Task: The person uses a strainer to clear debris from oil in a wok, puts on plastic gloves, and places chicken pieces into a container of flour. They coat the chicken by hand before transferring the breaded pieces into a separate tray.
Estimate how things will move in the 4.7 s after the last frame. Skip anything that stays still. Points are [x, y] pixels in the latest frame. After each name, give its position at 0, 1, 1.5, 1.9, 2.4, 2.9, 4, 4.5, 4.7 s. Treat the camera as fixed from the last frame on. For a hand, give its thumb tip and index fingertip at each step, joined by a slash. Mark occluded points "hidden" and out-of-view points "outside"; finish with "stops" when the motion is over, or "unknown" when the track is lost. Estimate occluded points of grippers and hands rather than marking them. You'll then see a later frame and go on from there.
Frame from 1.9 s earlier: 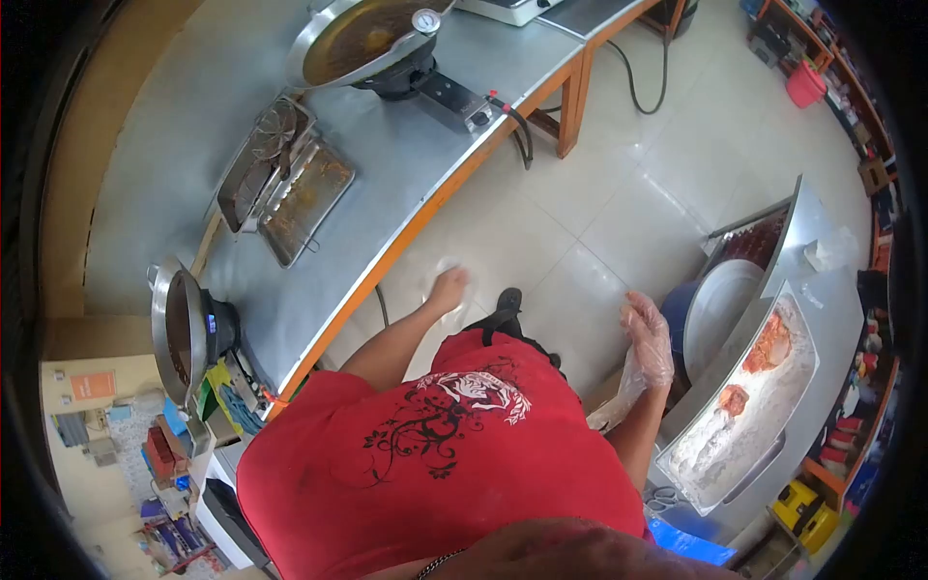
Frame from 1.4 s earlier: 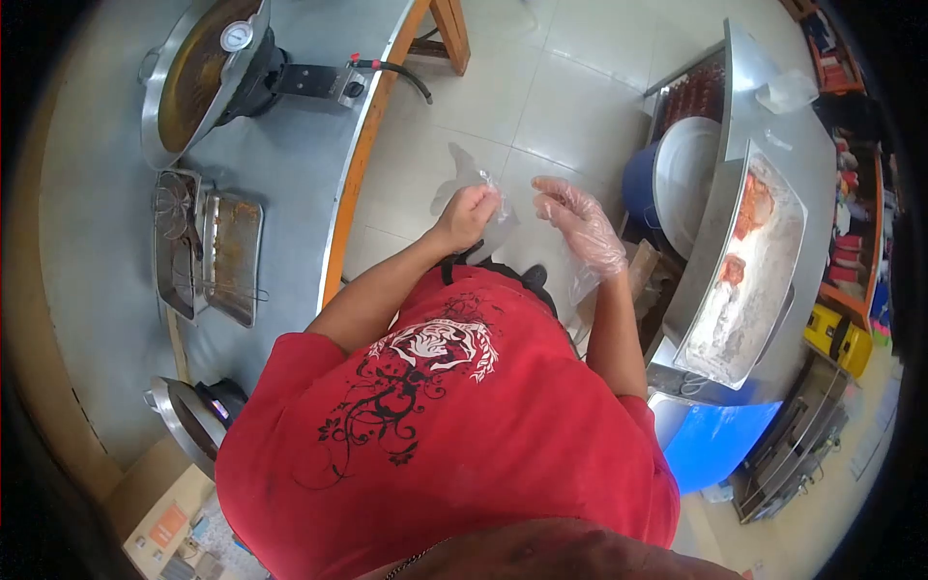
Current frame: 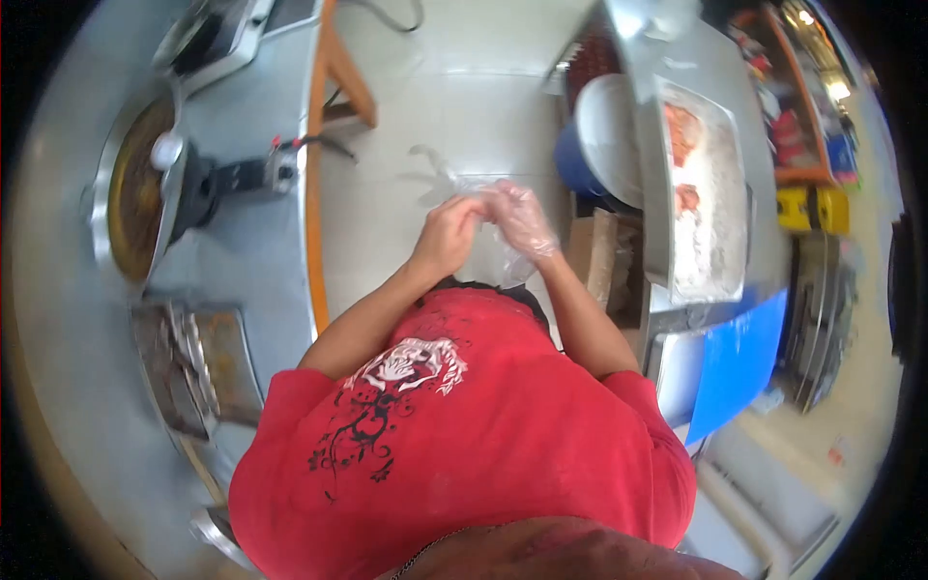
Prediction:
left hand: [474, 215]/[483, 208] [663, 162]/[672, 161] [678, 107]/[680, 105] [687, 55]/[694, 55] [720, 64]/[715, 63] [755, 100]/[753, 86] [695, 150]/[687, 144] [712, 148]/[693, 134] [707, 151]/[692, 147]
right hand: [491, 198]/[487, 210] [665, 173]/[661, 163] [701, 105]/[695, 113] [671, 83]/[668, 90] [686, 80]/[681, 84] [695, 113]/[692, 116] [703, 168]/[699, 169] [684, 164]/[674, 173] [686, 168]/[677, 171]

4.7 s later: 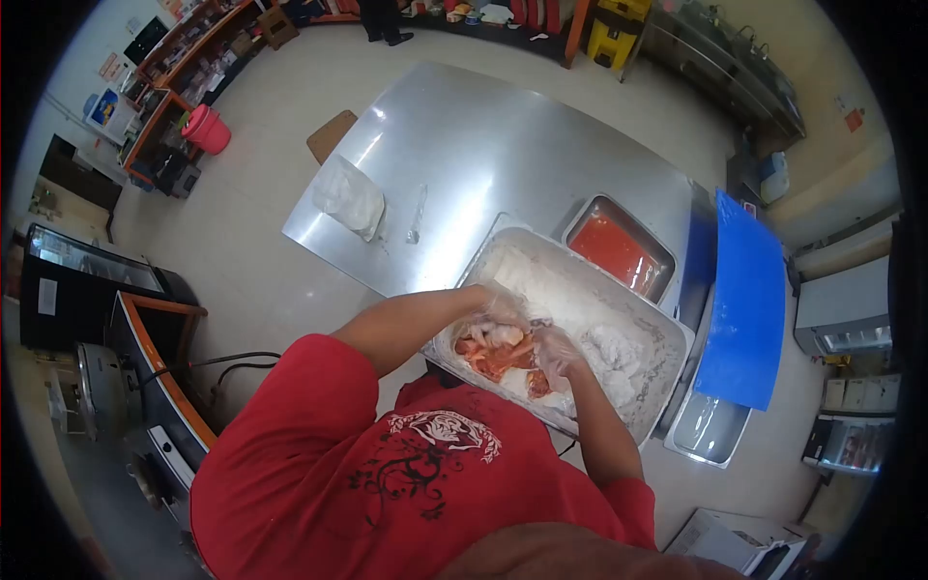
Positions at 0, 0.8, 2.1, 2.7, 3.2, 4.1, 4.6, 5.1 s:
pale pink chicken piece: [505, 333] [563, 302] [540, 296] [560, 296] stops
orange-pink chicken piece: hidden hidden hidden [504, 293] [516, 285] [535, 272] [521, 272] [521, 272]
tapered chicken piece: hidden hidden hidden hidden hidden [538, 340] [554, 315] [547, 304]
left hand: [528, 333]/[516, 320] [554, 314]/[559, 293] [547, 309]/[538, 305] [518, 329]/[525, 315] [524, 317]/[519, 307] [522, 295]/[517, 275] [534, 325]/[528, 317] [532, 306]/[527, 300]
right hand: [534, 336]/[533, 338] [583, 309]/[574, 305] [547, 304]/[555, 286] [525, 353]/[543, 343] [528, 364]/[533, 354] [557, 324]/[564, 314] [563, 318]/[550, 313] [536, 311]/[549, 300]

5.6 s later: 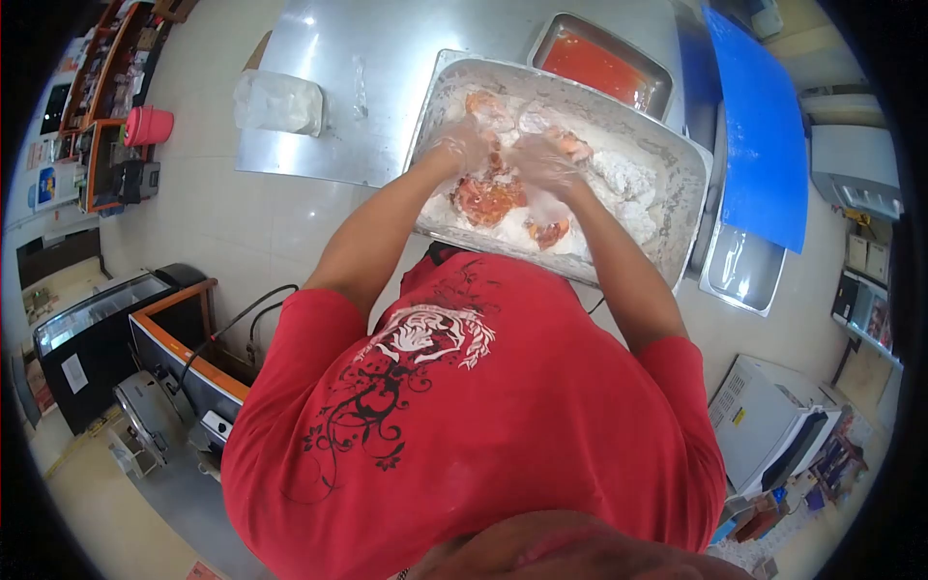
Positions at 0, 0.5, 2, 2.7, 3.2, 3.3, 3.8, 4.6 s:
large marinated chicken piece: [490, 191] [511, 150] [509, 138] [500, 139] [505, 140] [505, 140] [502, 138] [515, 121]
left hand: [481, 140]/[472, 133] [500, 119]/[494, 105] [506, 142]/[510, 125] [495, 141]/[485, 140] [483, 109]/[462, 91] [485, 116]/[466, 110] [491, 131]/[483, 129] [468, 101]/[458, 93]
right hand: [509, 144]/[523, 154] [518, 128]/[525, 119] [510, 139]/[517, 123] [490, 143]/[494, 121] [470, 195]/[469, 185] [473, 184]/[473, 176] [490, 145]/[493, 136] [452, 175]/[451, 160]

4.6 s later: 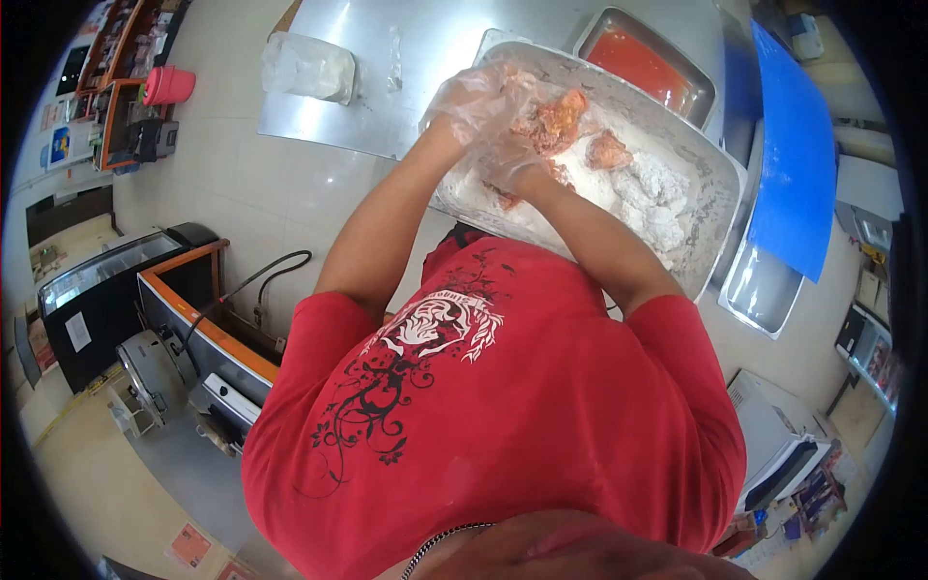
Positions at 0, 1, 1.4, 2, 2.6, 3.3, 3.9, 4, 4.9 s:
reddish chicken piece: hidden [532, 116] [538, 118] hidden hidden [491, 111] stops
left hand: [516, 86]/[504, 76] [528, 103]/[526, 103] [538, 114]/[513, 96] [527, 113]/[512, 101] [548, 150]/[552, 153] [529, 148]/[539, 135] [532, 164]/[543, 147] [535, 150]/[542, 135] [500, 131]/[482, 112]
right hand: [488, 158]/[488, 143] [533, 128]/[532, 93] [536, 127]/[546, 121] [510, 175]/[504, 157] [554, 172]/[546, 150] [547, 170]/[551, 137] [549, 156]/[547, 132] [538, 153]/[537, 126] [551, 183]/[554, 166]

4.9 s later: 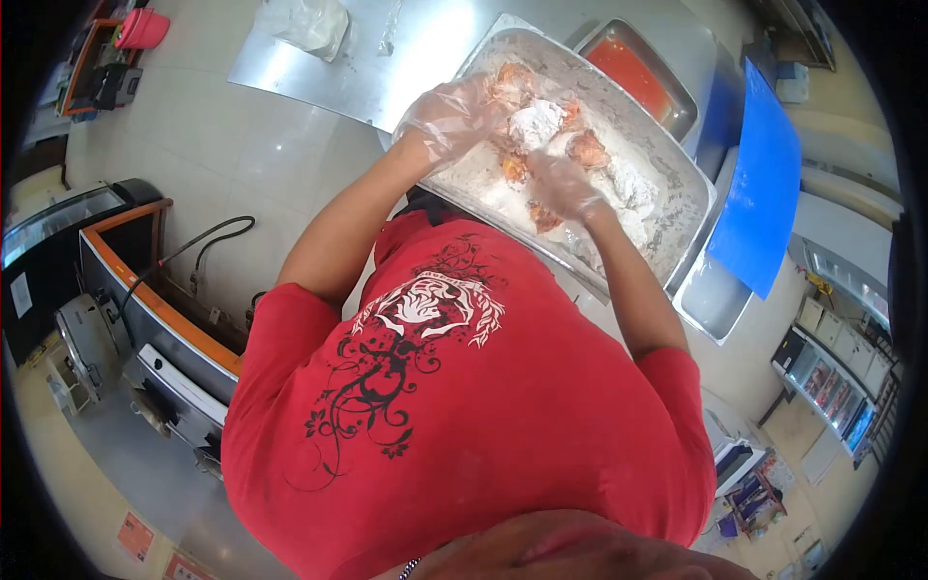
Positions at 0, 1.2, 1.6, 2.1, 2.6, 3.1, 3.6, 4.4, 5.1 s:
small round chicken piece: [545, 215] [545, 215] [539, 200] [564, 179] [550, 143] [499, 117] hidden hidden hidden
reddish chicken piece: [480, 92] [480, 92] [480, 92] [480, 92] [480, 92] [480, 92] [480, 92] [452, 152] hidden
plump chicken piece: [513, 167] [513, 167] [513, 167] [506, 169] [498, 172] [490, 175] [546, 136] [527, 200] [527, 200]
left hand: [506, 109]/[487, 88] [524, 131]/[515, 114] [502, 108]/[512, 94] [551, 162]/[545, 148] [553, 151]/[554, 140] [496, 178]/[490, 161] [556, 146]/[534, 124] [524, 118]/[525, 97] [547, 119]/[559, 105]
right hand: [534, 170]/[539, 155] [540, 173]/[554, 163] [540, 209]/[543, 193] [576, 159]/[561, 148] [558, 148]/[563, 121] [531, 191]/[549, 196] [570, 150]/[582, 140] [563, 156]/[571, 156] [558, 126]/[561, 126]

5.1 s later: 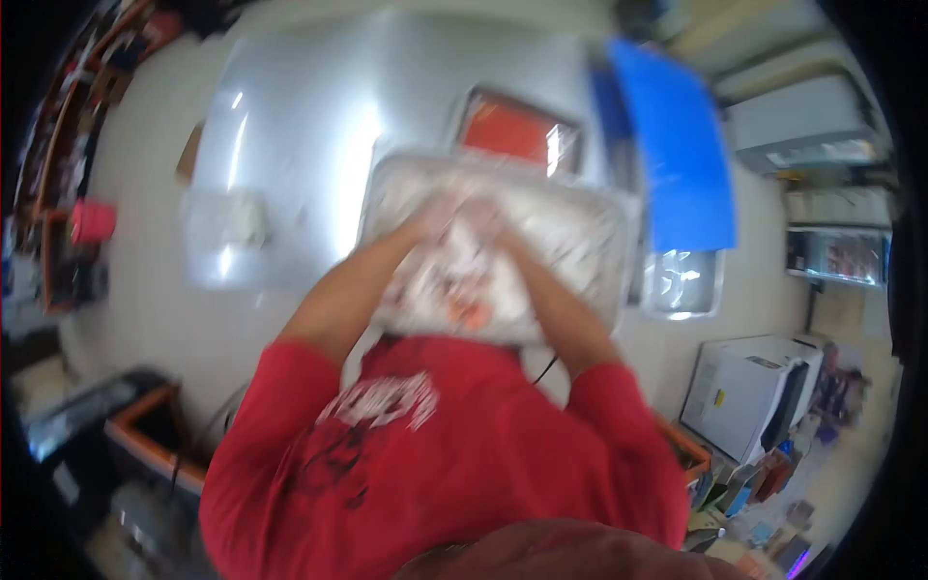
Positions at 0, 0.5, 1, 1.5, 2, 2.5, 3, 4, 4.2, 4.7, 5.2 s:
plump chicken piece: [467, 307] [467, 307] [467, 307] [459, 293] [485, 281] [432, 264] hidden hidden hidden hidden hidden
left hand: [454, 221]/[460, 199] [409, 268]/[423, 247] [440, 262]/[434, 249] [434, 252]/[424, 242] [455, 187]/[439, 191] [421, 262]/[429, 245] [468, 254]/[452, 215] [462, 247]/[463, 238] [452, 222]/[446, 208] [464, 234]/[453, 225] [455, 229]/[448, 219]
right hand: [465, 222]/[470, 218] [471, 243]/[470, 247] [498, 256]/[498, 249] [443, 263]/[444, 249] [466, 188]/[471, 190] [473, 292]/[467, 273] [476, 263]/[487, 237] [485, 287]/[485, 276] [486, 276]/[488, 254] [517, 257]/[523, 226] [474, 247]/[486, 223]

